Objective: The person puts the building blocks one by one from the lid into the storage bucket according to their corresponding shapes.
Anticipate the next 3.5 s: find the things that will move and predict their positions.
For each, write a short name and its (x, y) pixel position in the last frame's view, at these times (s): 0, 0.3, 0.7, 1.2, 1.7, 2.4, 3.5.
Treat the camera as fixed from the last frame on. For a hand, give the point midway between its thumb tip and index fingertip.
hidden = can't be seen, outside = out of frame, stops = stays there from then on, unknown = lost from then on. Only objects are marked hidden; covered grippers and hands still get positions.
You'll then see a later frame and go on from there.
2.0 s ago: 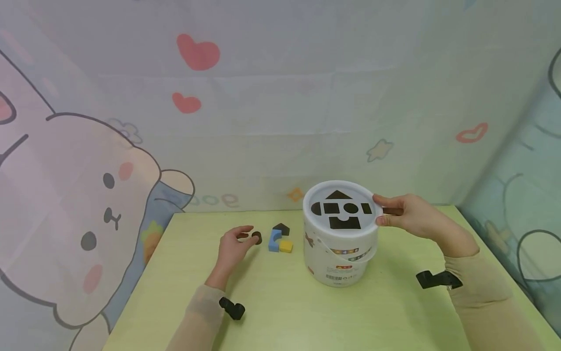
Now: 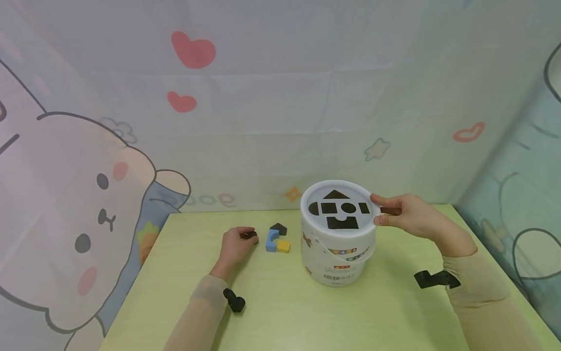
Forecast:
dark brown cylinder block: (249, 235) (248, 235) (248, 235) (249, 228) (260, 213) (299, 205) (347, 202)
left hand: (256, 230) (255, 229) (254, 228) (254, 221) (264, 208) (301, 203) (346, 200)

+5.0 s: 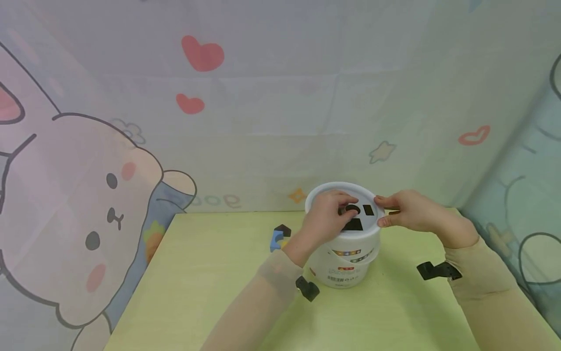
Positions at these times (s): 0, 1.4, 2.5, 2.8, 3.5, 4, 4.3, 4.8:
blue arch block: (276, 241) (276, 241) (277, 242) (271, 248) (270, 249) (268, 251) (266, 252) (266, 247)
left hand: (351, 205) (279, 228) (277, 236) (269, 236) (266, 241) (262, 244) stops

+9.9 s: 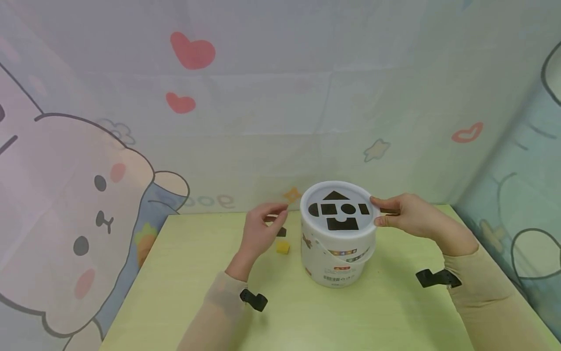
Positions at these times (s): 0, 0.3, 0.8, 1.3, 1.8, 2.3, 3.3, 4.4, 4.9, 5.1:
dark brown triangle block: (280, 232) (280, 232) (280, 232) (277, 230) (274, 230) (273, 228) (286, 202) (333, 189) (336, 189) (337, 191)
left hand: (286, 208) (277, 217) (274, 225) (274, 226) (274, 225) (274, 224) (281, 200) (322, 189) (325, 189) (327, 190)

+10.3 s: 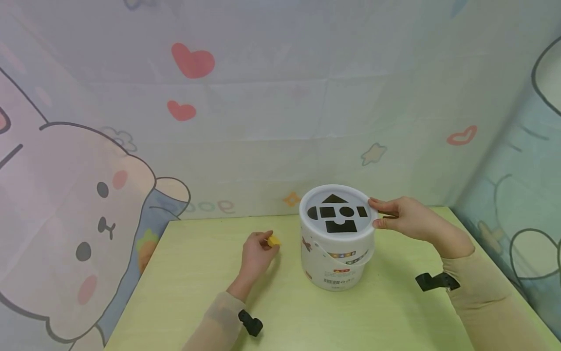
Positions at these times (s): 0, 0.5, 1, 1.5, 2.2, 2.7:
yellow half-round block: (273, 241) (274, 230) (275, 217) (288, 207) (311, 205) (312, 207)
left hand: (274, 235) (276, 226) (277, 212) (289, 204) (312, 204) (313, 205)

